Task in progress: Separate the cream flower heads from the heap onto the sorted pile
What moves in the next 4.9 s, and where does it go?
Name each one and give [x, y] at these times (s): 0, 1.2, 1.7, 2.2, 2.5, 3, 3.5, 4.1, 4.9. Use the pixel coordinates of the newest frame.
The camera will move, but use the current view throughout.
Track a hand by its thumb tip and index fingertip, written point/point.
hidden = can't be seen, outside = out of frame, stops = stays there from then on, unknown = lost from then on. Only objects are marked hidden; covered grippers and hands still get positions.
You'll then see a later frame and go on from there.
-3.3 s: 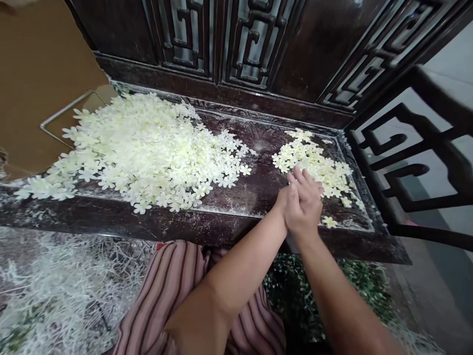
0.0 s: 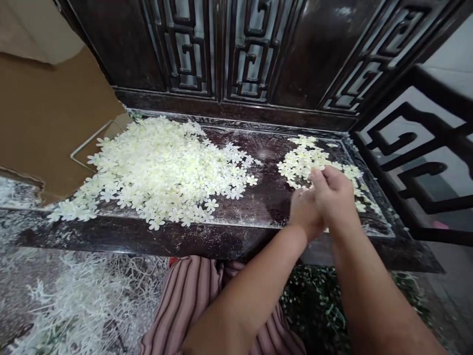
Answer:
left hand: [328, 204]/[326, 195] [257, 174]/[267, 167] [290, 183]/[299, 182] [285, 177]/[301, 173] [280, 175]/[299, 166] [276, 172]/[298, 163] unknown
right hand: [311, 170]/[315, 186] [299, 179]/[292, 181] [291, 175]/[291, 177] [288, 173]/[277, 168] [289, 170]/[281, 164] [283, 167]/[280, 163] [286, 175]/[278, 166] [297, 168]/[291, 165] [286, 173]/[292, 160]

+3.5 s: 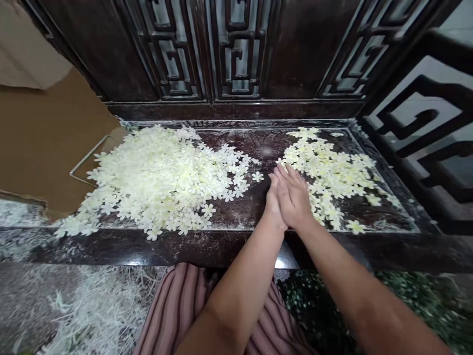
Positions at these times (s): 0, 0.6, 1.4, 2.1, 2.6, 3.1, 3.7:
right hand: [282, 175]/[276, 165] [296, 165]/[291, 162] [285, 171]/[292, 158] [307, 160]/[301, 161] [309, 171]/[299, 160] [305, 177]/[299, 162] [301, 179]/[291, 161]

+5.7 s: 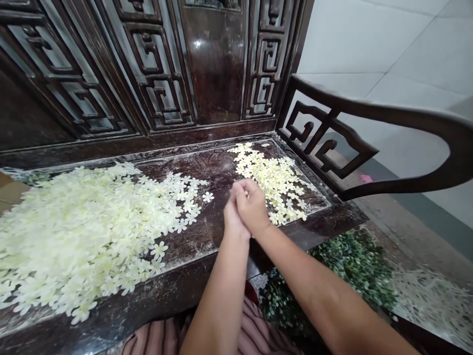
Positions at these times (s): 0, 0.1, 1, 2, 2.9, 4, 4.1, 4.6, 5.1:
small bunch of cream flower heads: hidden hidden hidden hidden [239, 145] [239, 145] [240, 143] [232, 146] [250, 165]
right hand: [236, 181]/[235, 190] [235, 181]/[233, 190] [241, 180]/[231, 173] [239, 175]/[237, 166] [226, 180]/[228, 166] [238, 143]/[239, 149] [233, 144]/[239, 140] [230, 149]/[232, 145] [243, 168]/[236, 163]

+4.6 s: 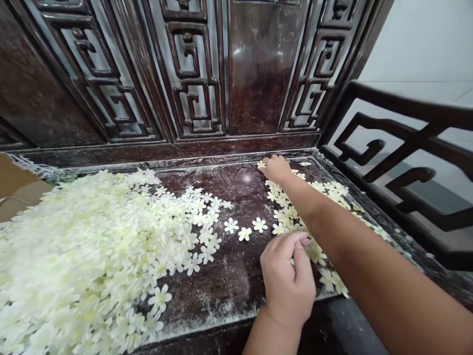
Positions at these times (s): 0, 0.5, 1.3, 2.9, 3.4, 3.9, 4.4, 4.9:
small bunch of cream flower heads: [262, 165] [296, 199] hidden hidden [308, 277] hidden hidden hidden
left hand: [294, 244]/[311, 238] [254, 221]/[261, 209] [297, 227]/[325, 226] [288, 226]/[319, 234] unknown
right hand: [259, 169]/[262, 164] [285, 201]/[273, 192] [303, 239]/[293, 217] [320, 250]/[304, 262] [299, 239]/[298, 252] [297, 246]/[286, 218] [309, 222]/[292, 209] [294, 225]/[284, 209]

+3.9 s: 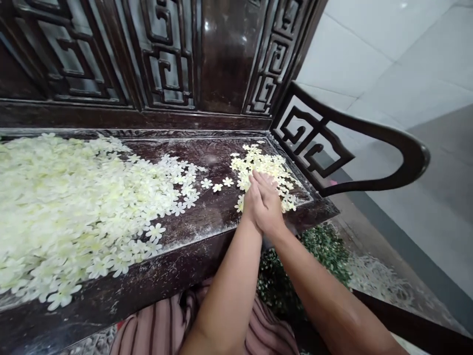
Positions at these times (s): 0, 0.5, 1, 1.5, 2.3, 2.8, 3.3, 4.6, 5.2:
small bunch of cream flower heads: hidden hidden hidden hidden hidden hidden [244, 193] [231, 199] hidden
left hand: [258, 179]/[264, 168] [257, 180]/[264, 174] [252, 177]/[261, 171] [250, 177]/[250, 168] [248, 184]/[252, 174] [247, 182]/[252, 180] [234, 174]/[240, 184] [235, 194]/[237, 194] [232, 201]/[241, 195]
right hand: [253, 179]/[248, 169] [260, 170]/[251, 168] [252, 171]/[247, 167] [251, 166]/[243, 166] [250, 166]/[240, 171] [246, 162]/[241, 176] [263, 167]/[244, 175] [237, 193]/[232, 184] [230, 189]/[218, 187]

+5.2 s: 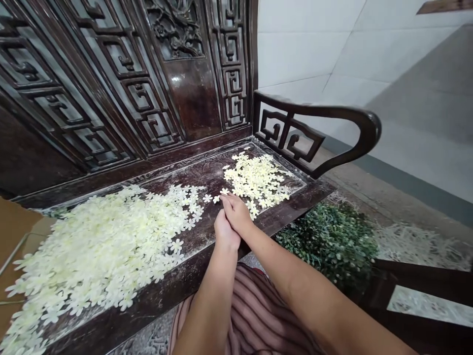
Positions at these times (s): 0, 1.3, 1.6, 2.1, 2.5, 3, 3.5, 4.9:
cream flower head stack: hidden hidden hidden [282, 178] [255, 187] [189, 209] [164, 211] [162, 211]
left hand: [227, 206]/[232, 200] [235, 204]/[239, 198] [238, 204]/[242, 200] [246, 210]/[253, 207] [241, 203]/[243, 198] [192, 212]/[191, 213] [167, 213]/[169, 216] [163, 215]/[166, 214]
right hand: [223, 198]/[214, 199] [277, 170]/[278, 169] [278, 180]/[279, 176] [281, 181]/[281, 178] [253, 179]/[255, 181] [186, 213]/[187, 206] [160, 215]/[161, 207] [156, 217]/[158, 208]

